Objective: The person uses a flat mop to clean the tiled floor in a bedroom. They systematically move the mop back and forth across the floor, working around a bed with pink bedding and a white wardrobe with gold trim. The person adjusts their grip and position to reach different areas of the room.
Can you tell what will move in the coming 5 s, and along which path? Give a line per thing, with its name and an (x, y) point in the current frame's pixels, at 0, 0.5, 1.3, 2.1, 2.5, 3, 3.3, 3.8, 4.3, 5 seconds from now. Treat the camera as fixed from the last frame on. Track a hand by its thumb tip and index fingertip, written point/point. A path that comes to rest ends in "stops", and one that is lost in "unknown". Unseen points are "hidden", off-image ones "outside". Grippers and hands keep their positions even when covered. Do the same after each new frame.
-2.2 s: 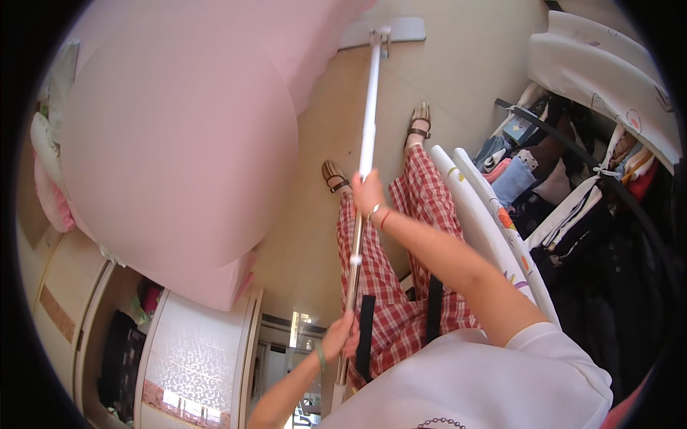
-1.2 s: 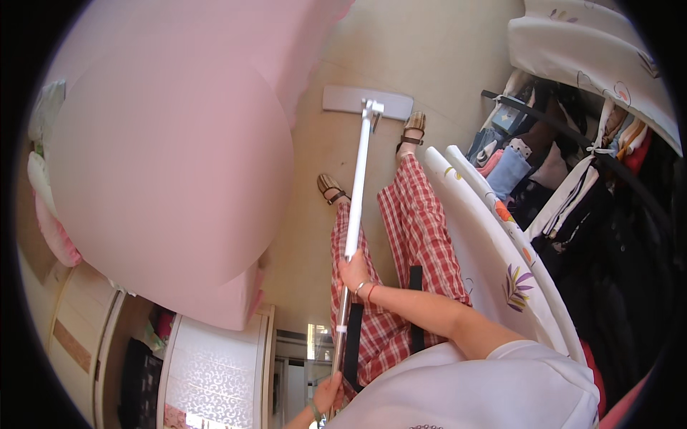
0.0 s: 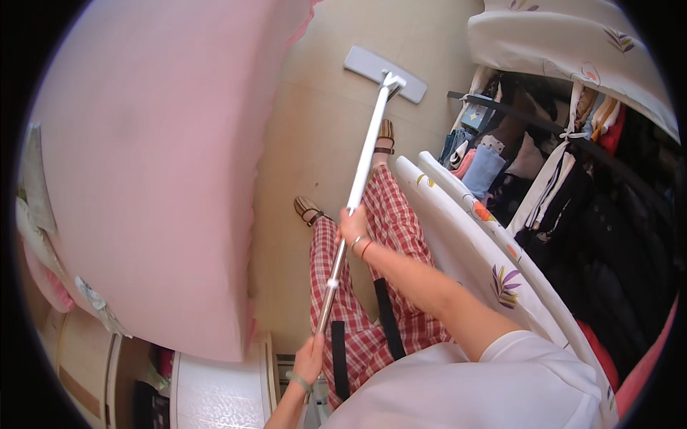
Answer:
flat mop with white and steel handle: (354, 199) (347, 223) (466, 48) (383, 149) (418, 130) (438, 105) (384, 157) (352, 236) (418, 199) (319, 284)
left hand: (321, 337)/(324, 352) (333, 355)/(341, 372) (450, 130)/(444, 156) (339, 300)/(340, 317) (372, 262)/(367, 284) (380, 217)/(371, 239) (327, 299)/(323, 315) (326, 364)/(326, 379) (371, 309)/(363, 327) (304, 399)/(306, 404)
right hand: (345, 208)/(350, 211) (339, 233)/(347, 233) (449, 63)/(448, 66) (370, 160)/(374, 165) (404, 144)/(407, 149) (422, 119)/(421, 124) (370, 168)/(371, 173) (341, 243)/(348, 243) (401, 203)/(401, 208) (309, 289)/(313, 289)

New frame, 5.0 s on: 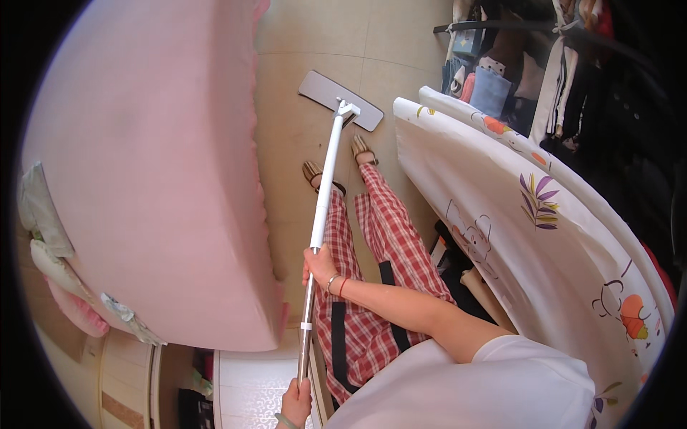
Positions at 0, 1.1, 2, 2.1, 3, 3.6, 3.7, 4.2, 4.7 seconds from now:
flat mop with white and steel handle: (317, 239) (338, 258) (326, 277) (327, 285) (282, 221) (327, 321) (334, 328) (307, 267) (308, 222)
left hand: (306, 378)/(310, 386) (358, 384)/(366, 395) (350, 370)/(357, 377) (351, 374)/(358, 381) (329, 319)/(338, 326) (364, 393)/(372, 401) (368, 402)/(377, 409) (348, 359)/(356, 370) (338, 324)/(346, 333)
right hand: (308, 247)/(313, 248) (331, 268)/(337, 265) (323, 277)/(330, 280) (323, 285)/(331, 288) (287, 205)/(298, 214) (326, 326)/(334, 325) (334, 334)/(341, 332) (308, 271)/(316, 266) (312, 213)/(319, 213)

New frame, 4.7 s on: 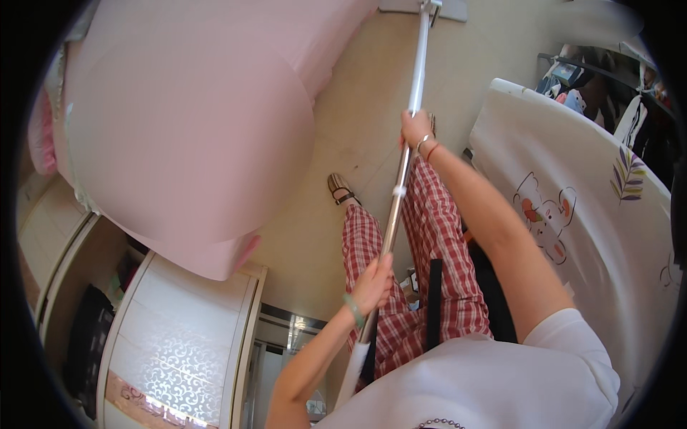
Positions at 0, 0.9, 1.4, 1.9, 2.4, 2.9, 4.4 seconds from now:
flat mop with white and steel handle: (414, 104) (390, 143) (489, 79) (456, 174) (378, 243) (499, 120) (406, 210)
left hand: (389, 254)/(389, 274) (371, 307)/(373, 330) (469, 210)/(458, 237) (406, 294)/(396, 314) (344, 361)/(341, 374) (459, 241)/(448, 257) (370, 331)/(370, 342)
right hand: (403, 110)/(407, 118) (378, 156)/(383, 158) (466, 91)/(465, 93) (431, 172)/(429, 176) (363, 246)/(366, 248) (475, 120)/(470, 123) (391, 211)/(393, 213)

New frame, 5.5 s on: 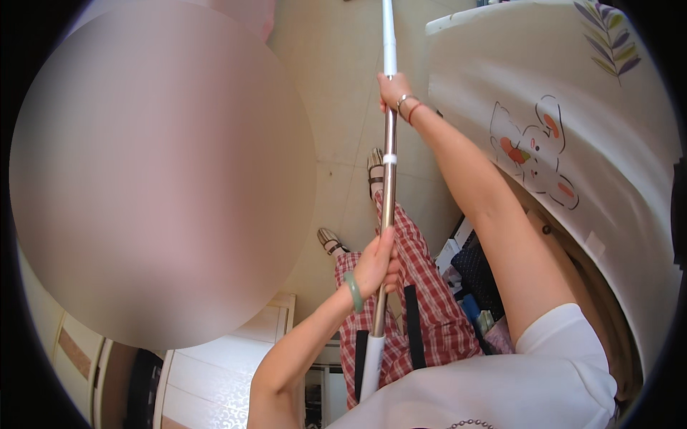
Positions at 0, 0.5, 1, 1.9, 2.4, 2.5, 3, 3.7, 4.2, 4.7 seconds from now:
flat mop with white and steel handle: (390, 66) (357, 221) (338, 315) (313, 251) (345, 316) (337, 305) (305, 293) (320, 296) (333, 268) (340, 327)
left hand: (391, 227)/(394, 254) (333, 350)/(333, 360) (350, 403)/(358, 409) (344, 354)/(352, 363) (370, 403)/(379, 412) (366, 391)/(375, 401) (342, 373)/(349, 380) (355, 379)/(362, 389) (348, 357)/(350, 365) (348, 403)/(354, 410)
right hand: (380, 73)/(381, 86) (347, 218)/(350, 228) (332, 316)/(337, 321) (312, 246)/(321, 247) (341, 320)/(350, 319) (333, 309)/(341, 309) (307, 289)/(315, 288) (325, 294)/(333, 291) (336, 260)/(340, 259) (337, 332)/(341, 329)

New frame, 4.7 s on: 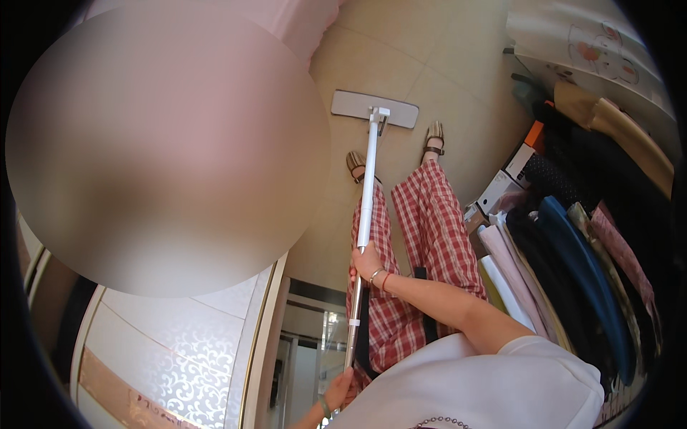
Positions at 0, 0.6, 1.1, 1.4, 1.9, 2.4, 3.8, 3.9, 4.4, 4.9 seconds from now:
flat mop with white and steel handle: (364, 238) (454, 64) (403, 209) (400, 214) (482, 55) (428, 179) (467, 210) (460, 211) (363, 227) (464, 196)
left hand: (348, 367)/(353, 381) (441, 202)/(437, 225) (369, 339)/(367, 354) (373, 346)/(371, 361) (459, 182)/(451, 199) (385, 307)/(380, 321) (403, 298)/(391, 307) (391, 298)/(379, 307) (297, 362)/(295, 371) (395, 289)/(384, 295)
right hand: (355, 248)/(362, 247) (441, 78)/(440, 83) (390, 216)/(393, 218) (387, 223)/(392, 224) (464, 68)/(462, 72) (414, 185)/(416, 188) (450, 210)/(448, 216) (440, 211)/(439, 216) (344, 232)/(346, 236) (448, 197)/(448, 203)

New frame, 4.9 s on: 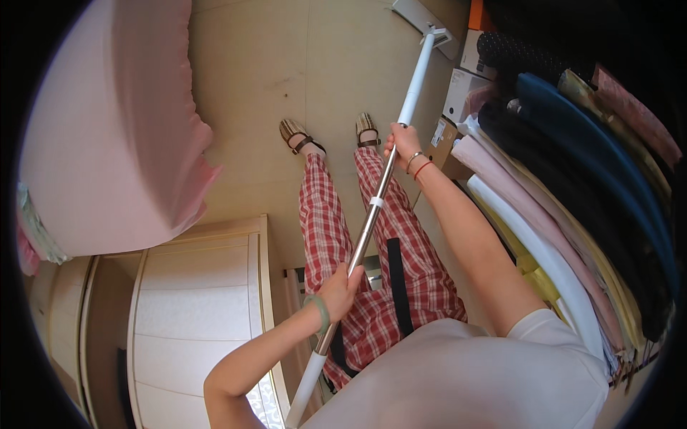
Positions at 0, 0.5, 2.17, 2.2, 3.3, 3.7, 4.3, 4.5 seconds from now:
flat mop with white and steel handle: (406, 116) (397, 166) (306, 162) (303, 171) (286, 183) (321, 217) (329, 227) (276, 169)
left hand: (358, 271)/(351, 280) (331, 301)/(318, 306) (350, 313)/(355, 317) (352, 316)/(358, 320) (361, 287)/(373, 292) (375, 315)/(381, 323) (381, 325)/(388, 335) (353, 276)/(366, 283)
right hand: (391, 125)/(394, 132) (378, 170)/(379, 177) (310, 166)/(315, 171) (309, 175)/(313, 179) (299, 175)/(306, 180) (329, 213)/(332, 210) (335, 230)/(340, 226) (293, 157)/(300, 164)

